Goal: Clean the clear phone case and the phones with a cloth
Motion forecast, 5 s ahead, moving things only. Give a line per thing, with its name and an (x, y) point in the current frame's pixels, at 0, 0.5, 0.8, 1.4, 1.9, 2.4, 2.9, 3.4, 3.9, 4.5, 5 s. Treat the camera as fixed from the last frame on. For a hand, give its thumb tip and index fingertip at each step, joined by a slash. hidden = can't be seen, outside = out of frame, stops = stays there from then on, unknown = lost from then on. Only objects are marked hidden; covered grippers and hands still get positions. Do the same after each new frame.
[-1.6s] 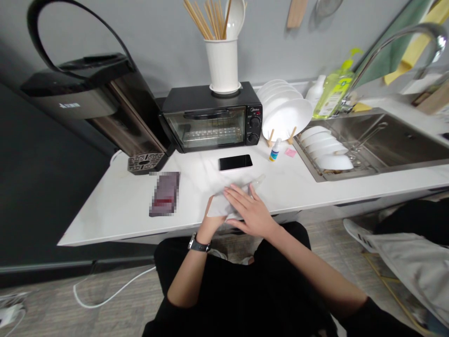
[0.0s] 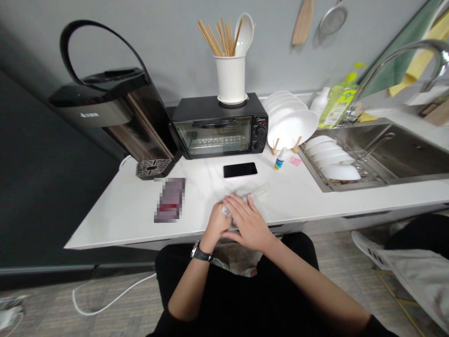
light gray cleaning cloth: (232, 206) (227, 209) (253, 195) (254, 193) (252, 194) (255, 191) (255, 189) (258, 184) (259, 188) (258, 185) (261, 191)
left hand: (233, 209)/(237, 214) (234, 207)/(237, 211) (240, 201)/(240, 202) (243, 197)/(243, 187) (236, 194)/(235, 186) (238, 201)/(237, 191) stops
right hand: (223, 230)/(225, 200) (228, 229)/(223, 202) (263, 195)/(251, 185) (264, 185)/(256, 191) (258, 184)/(260, 195) (264, 186)/(263, 192) (264, 185)/(262, 190) (263, 183)/(263, 192) (263, 183)/(266, 195) (263, 183)/(268, 194) (265, 181)/(273, 196)

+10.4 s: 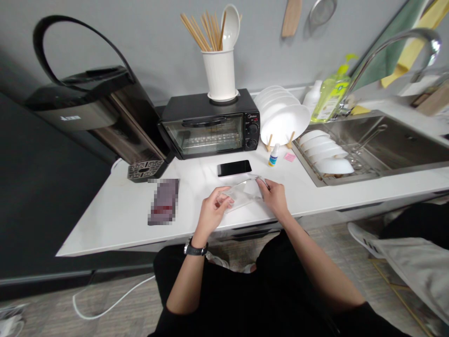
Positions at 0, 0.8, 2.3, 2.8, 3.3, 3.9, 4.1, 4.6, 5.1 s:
left hand: (230, 198)/(230, 189) (231, 197)/(229, 189) (231, 198)/(230, 189) (231, 197)/(230, 189) (230, 198)/(229, 189) (233, 198)/(230, 195) (235, 199)/(235, 198) (234, 200)/(237, 200) (234, 201)/(239, 202)
right hand: (258, 180)/(266, 193) (257, 181)/(264, 192) (257, 180)/(262, 192) (256, 181)/(262, 192) (258, 180)/(264, 193) (260, 179)/(256, 180) (263, 181)/(258, 168) (252, 186)/(247, 180) (254, 184)/(250, 184)

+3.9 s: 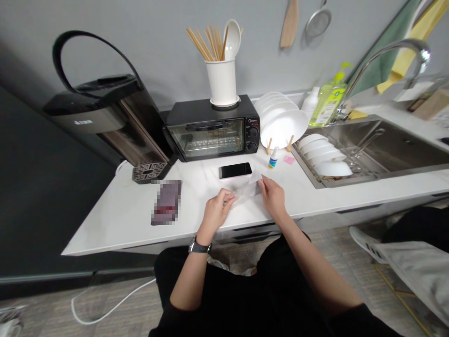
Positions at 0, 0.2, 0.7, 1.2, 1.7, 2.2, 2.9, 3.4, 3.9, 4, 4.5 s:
light gray cleaning cloth: (254, 188) (257, 183) (251, 190) (250, 190) (251, 191) (248, 191) (236, 202) (238, 200) (242, 200) (242, 200) (261, 186)
clear phone case: (242, 192) (243, 192) (243, 194) (243, 194) (244, 194) (242, 194) (238, 196) (237, 196) (232, 195) (230, 195) (245, 201)
left hand: (234, 199)/(232, 196) (236, 200)/(236, 199) (235, 201)/(238, 202) (236, 202)/(240, 203) (237, 202)/(242, 202) (236, 202)/(239, 204) (233, 203)/(237, 206) (234, 202)/(238, 206) (234, 195)/(230, 189) (229, 190)/(222, 184) (242, 196)/(245, 193)
right hand: (260, 181)/(256, 181) (263, 182)/(258, 170) (253, 187)/(248, 182) (255, 186)/(250, 185) (256, 184)/(250, 184) (253, 185)/(247, 183) (242, 192)/(235, 187) (242, 192)/(234, 188) (251, 189)/(246, 188) (247, 192)/(245, 195) (267, 182)/(262, 191)

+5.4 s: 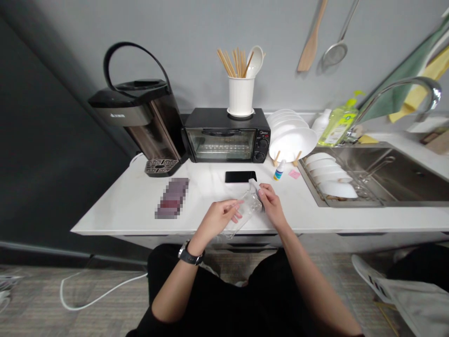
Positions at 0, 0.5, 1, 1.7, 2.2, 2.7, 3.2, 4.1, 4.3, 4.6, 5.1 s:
light gray cleaning cloth: (255, 195) (262, 198) (253, 204) (252, 201) (263, 198) (249, 204) (234, 213) (234, 214) (260, 207) (247, 214) (264, 207)
clear phone case: (240, 213) (235, 212) (238, 215) (241, 212) (251, 194) (242, 208) (246, 203) stops
left hand: (241, 206)/(244, 204) (234, 206)/(237, 206) (242, 205)/(244, 210) (246, 205)/(244, 203) (238, 203)/(244, 198) (243, 223)/(239, 193) (239, 222)/(233, 189) (238, 222)/(231, 187) stops
right hand: (260, 191)/(254, 194) (261, 192)/(261, 190) (256, 192)/(250, 193) (257, 191)/(263, 203) (274, 185)/(277, 201) (241, 213)/(240, 204) (228, 233)/(234, 204) (230, 243)/(234, 209) (243, 226)/(248, 201) (235, 234)/(237, 205) (245, 224)/(250, 200)

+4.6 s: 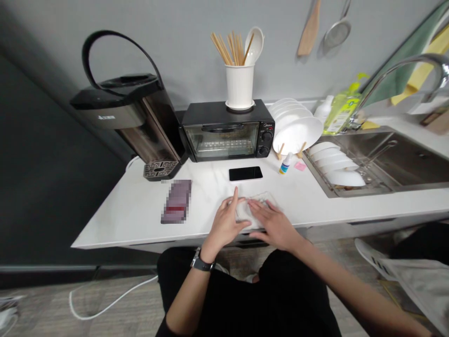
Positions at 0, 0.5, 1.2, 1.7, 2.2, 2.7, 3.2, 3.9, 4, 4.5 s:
light gray cleaning cloth: (255, 212) (272, 203) (239, 213) (251, 206) (275, 193) (274, 192) (276, 192) (239, 196) (235, 202) (235, 200)
lilac smartphone with black screen: (246, 173) (246, 173) (246, 173) (246, 173) (246, 173) (248, 169) (248, 193) stops
left hand: (248, 223)/(237, 186) (249, 221)/(235, 184) (243, 222)/(228, 186) (242, 220)/(230, 184) (238, 186)/(235, 166) (240, 174)/(239, 171) (235, 182)/(233, 194) (238, 212)/(230, 184) stops
right hand: (245, 234)/(244, 203) (254, 222)/(257, 198) (237, 239)/(237, 209) (244, 226)/(245, 200) (281, 198)/(275, 192) (283, 197)/(276, 192) (284, 198)/(278, 193) (236, 206)/(234, 192) (231, 221)/(228, 201) (230, 226)/(228, 203)

